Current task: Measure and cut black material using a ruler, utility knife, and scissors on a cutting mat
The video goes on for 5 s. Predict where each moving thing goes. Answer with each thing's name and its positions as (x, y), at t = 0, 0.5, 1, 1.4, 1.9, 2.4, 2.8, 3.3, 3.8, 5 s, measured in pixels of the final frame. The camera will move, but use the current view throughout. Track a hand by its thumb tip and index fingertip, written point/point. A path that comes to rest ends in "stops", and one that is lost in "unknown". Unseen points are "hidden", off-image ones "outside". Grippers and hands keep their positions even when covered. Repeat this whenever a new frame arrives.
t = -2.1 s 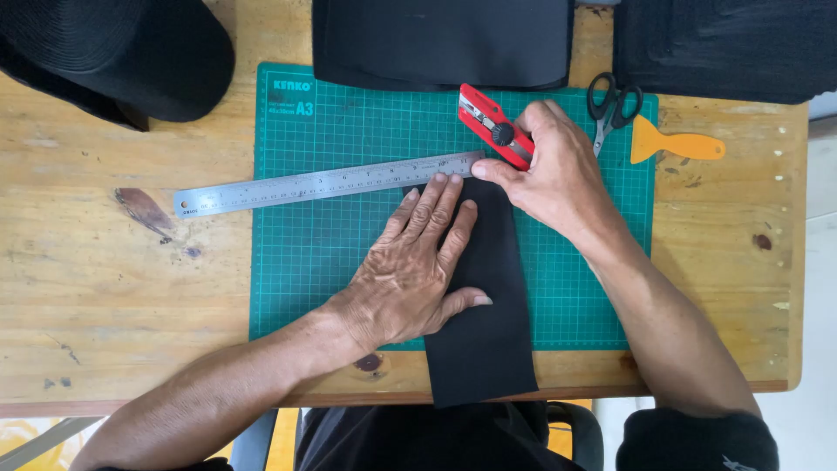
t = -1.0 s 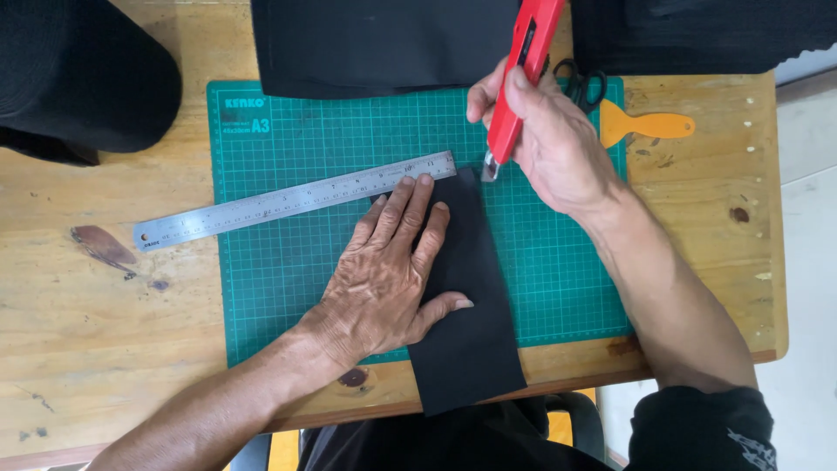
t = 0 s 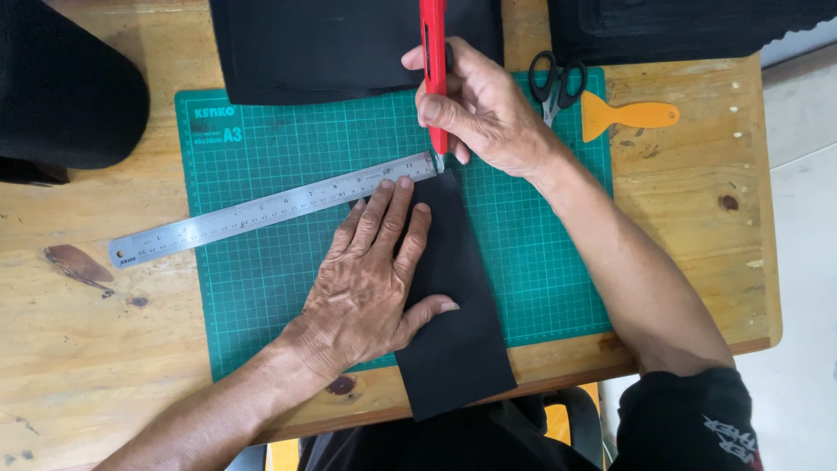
steel ruler: (275, 209) (275, 210) (273, 209) (274, 210) (274, 210) (273, 209) (271, 211) (271, 213) (235, 219) (224, 225)
red utility knife: (434, 72) (431, 74) (432, 76) (432, 77) (432, 80) (427, 83) (426, 85) (466, 56) (493, 139) (495, 143)
black rectangular piece of material: (435, 296) (435, 296) (435, 295) (436, 296) (435, 296) (435, 296) (434, 297) (437, 293) (429, 297) (384, 320)
left hand: (456, 304)/(425, 205) (457, 304)/(426, 205) (456, 303)/(425, 207) (458, 302)/(426, 205) (457, 304)/(425, 208) (457, 304)/(427, 209) (457, 304)/(427, 210) (458, 310)/(423, 208) (449, 307)/(386, 182) (384, 194)/(393, 214)
right hand: (418, 103)/(405, 66) (416, 105)/(401, 63) (416, 106)/(402, 67) (414, 110)/(402, 70) (411, 130)/(411, 89) (407, 141)/(407, 92) (407, 141)/(407, 93) (433, 99)/(435, 47) (485, 166)/(497, 114) (402, 210)/(404, 209)

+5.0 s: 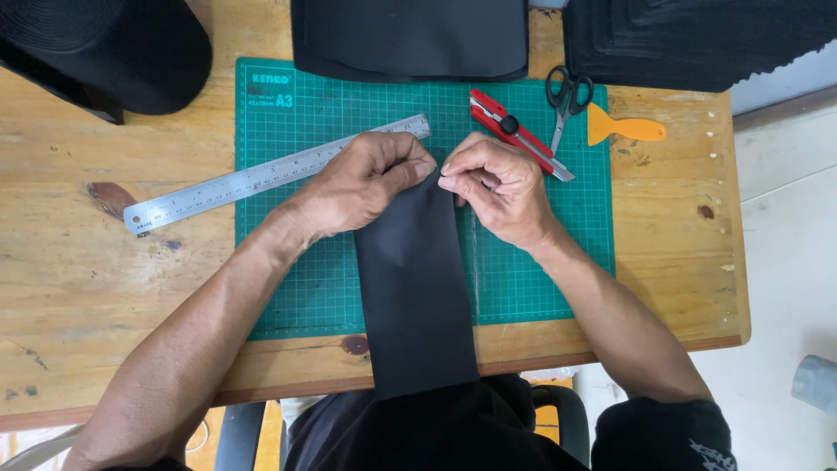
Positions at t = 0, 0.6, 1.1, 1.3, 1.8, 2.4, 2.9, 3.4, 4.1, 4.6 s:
steel ruler: (279, 174) (280, 174) (279, 171) (286, 163) (364, 192) (423, 233) (380, 205) (371, 211) (374, 220) (380, 227)
black rectangular piece of material: (413, 277) (432, 253) (433, 248) (432, 248) (433, 244) (426, 239) (395, 215) (378, 215) stops
left hand: (424, 163)/(429, 182) (336, 161)/(341, 123) (335, 162)/(340, 132) (339, 147)/(344, 130) (386, 147)/(370, 150) (417, 210)/(415, 157) (372, 185)/(365, 132) (370, 189)/(350, 151) (373, 204)/(359, 156) (371, 167)/(326, 129)
right hand: (438, 178)/(442, 177) (471, 156)/(475, 139) (475, 152)/(485, 133) (478, 151)/(488, 145) (469, 146)/(480, 152) (458, 172)/(463, 137) (411, 142)/(412, 130) (402, 67)/(411, 68) (395, 138)/(396, 128) (442, 208)/(445, 196)

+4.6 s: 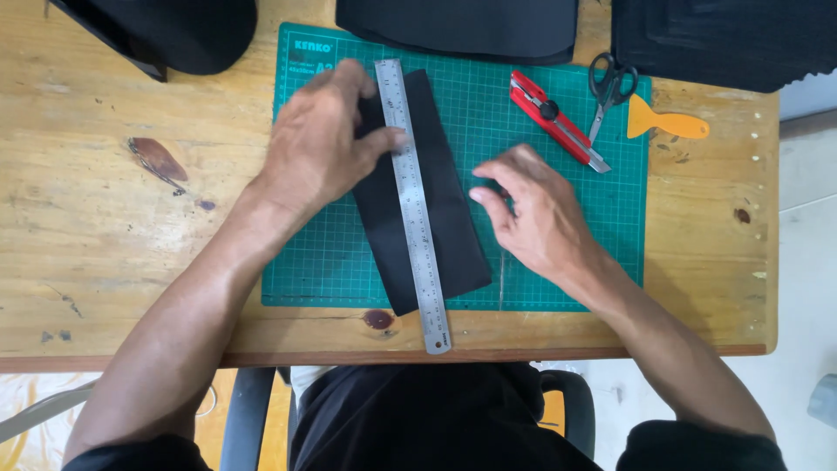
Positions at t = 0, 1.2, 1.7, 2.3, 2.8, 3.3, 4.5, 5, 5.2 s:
black rectangular piece of material: (412, 191) (412, 191) (411, 190) (397, 194) (396, 193) (395, 188) (400, 185) stops
left hand: (407, 142)/(365, 99) (331, 188)/(280, 157) (357, 155)/(328, 116) (395, 185)/(391, 123) (416, 189)/(392, 114) (420, 247)/(395, 117) (443, 260)/(398, 119) (438, 265)/(406, 120) (442, 272)/(409, 121)
right hand: (475, 188)/(479, 177) (591, 242)/(641, 227) (476, 262)/(473, 232) (447, 234)/(445, 205) (412, 366)/(421, 264) (426, 359)/(439, 314) (467, 282)/(469, 277) (463, 278)/(468, 278) (463, 277)/(468, 279)

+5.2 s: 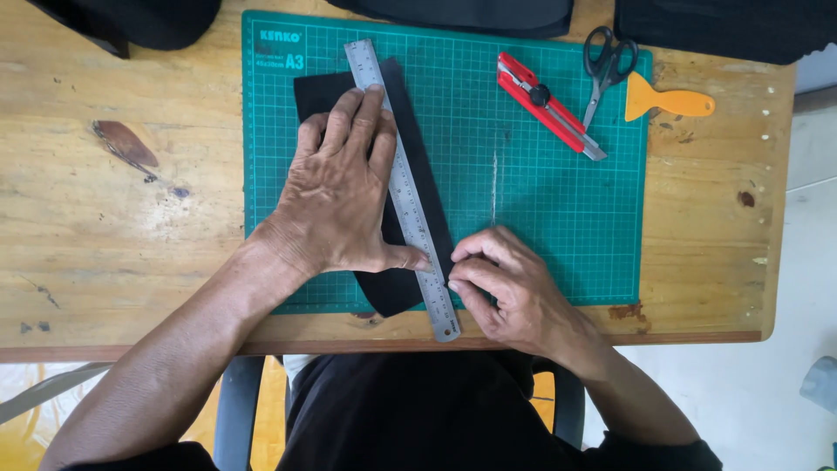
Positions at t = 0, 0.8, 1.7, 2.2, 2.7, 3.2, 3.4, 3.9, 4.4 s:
left hand: (430, 270)/(388, 112) (420, 261)/(385, 113) (425, 252)/(390, 117) (426, 248)/(390, 117) (420, 256)/(394, 141) (428, 274)/(392, 141) (430, 276)/(391, 150) (417, 252)/(396, 141) (416, 251)/(394, 145)
right hand: (449, 278)/(455, 280) (393, 80)/(391, 72) (396, 77)/(387, 76) (392, 106)/(396, 74) (453, 280)/(461, 285) (447, 268)/(457, 282) (445, 273)/(457, 281) (442, 284)/(448, 276) (389, 70)/(396, 21)

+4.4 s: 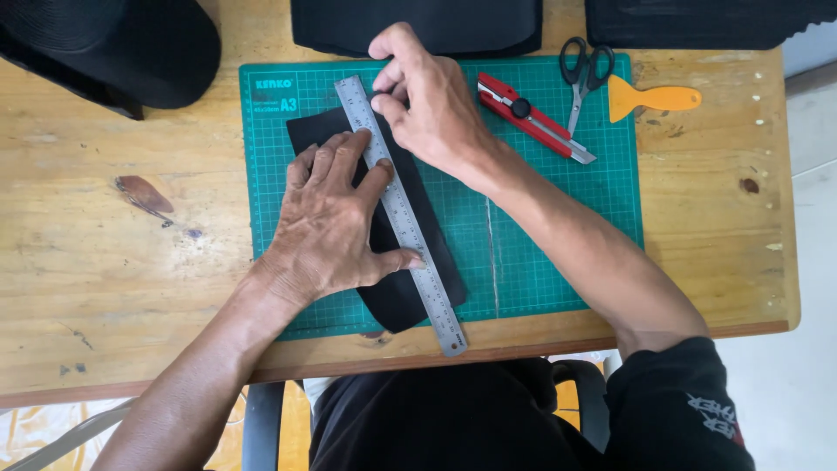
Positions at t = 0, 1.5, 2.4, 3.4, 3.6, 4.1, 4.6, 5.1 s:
red utility knife: (534, 118) (533, 119) (564, 168) (528, 171) (458, 174) (406, 155) (398, 150) (393, 147)
right hand: (374, 101)/(375, 57) (538, 146)/(543, 137) (548, 184)/(579, 169) (523, 192)/(534, 168) (460, 201)/(453, 140) (400, 185)/(398, 119) (401, 198)/(394, 116) (403, 202)/(384, 118)

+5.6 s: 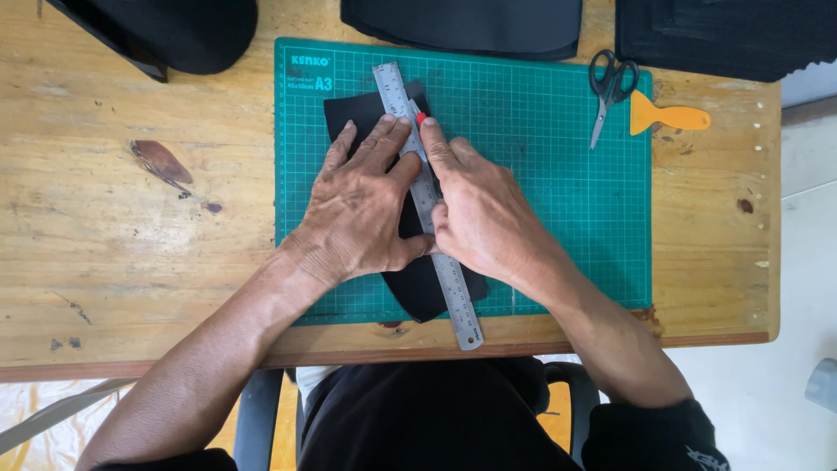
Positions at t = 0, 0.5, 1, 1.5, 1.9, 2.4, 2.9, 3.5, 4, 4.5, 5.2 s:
red utility knife: (432, 147) (443, 180) (452, 221) (471, 272) (478, 300) (491, 339) (503, 370) (444, 149) (436, 146) (430, 141) (443, 182)
right hand: (441, 204)/(428, 116) (452, 231)/(437, 146) (468, 264)/(449, 185) (488, 314)/(465, 232) (494, 348)/(475, 267) (509, 386)/(486, 303) (515, 421)/(496, 328) (452, 191)/(445, 107) (445, 185)/(434, 107) (445, 190)/(428, 106) (457, 234)/(440, 150)

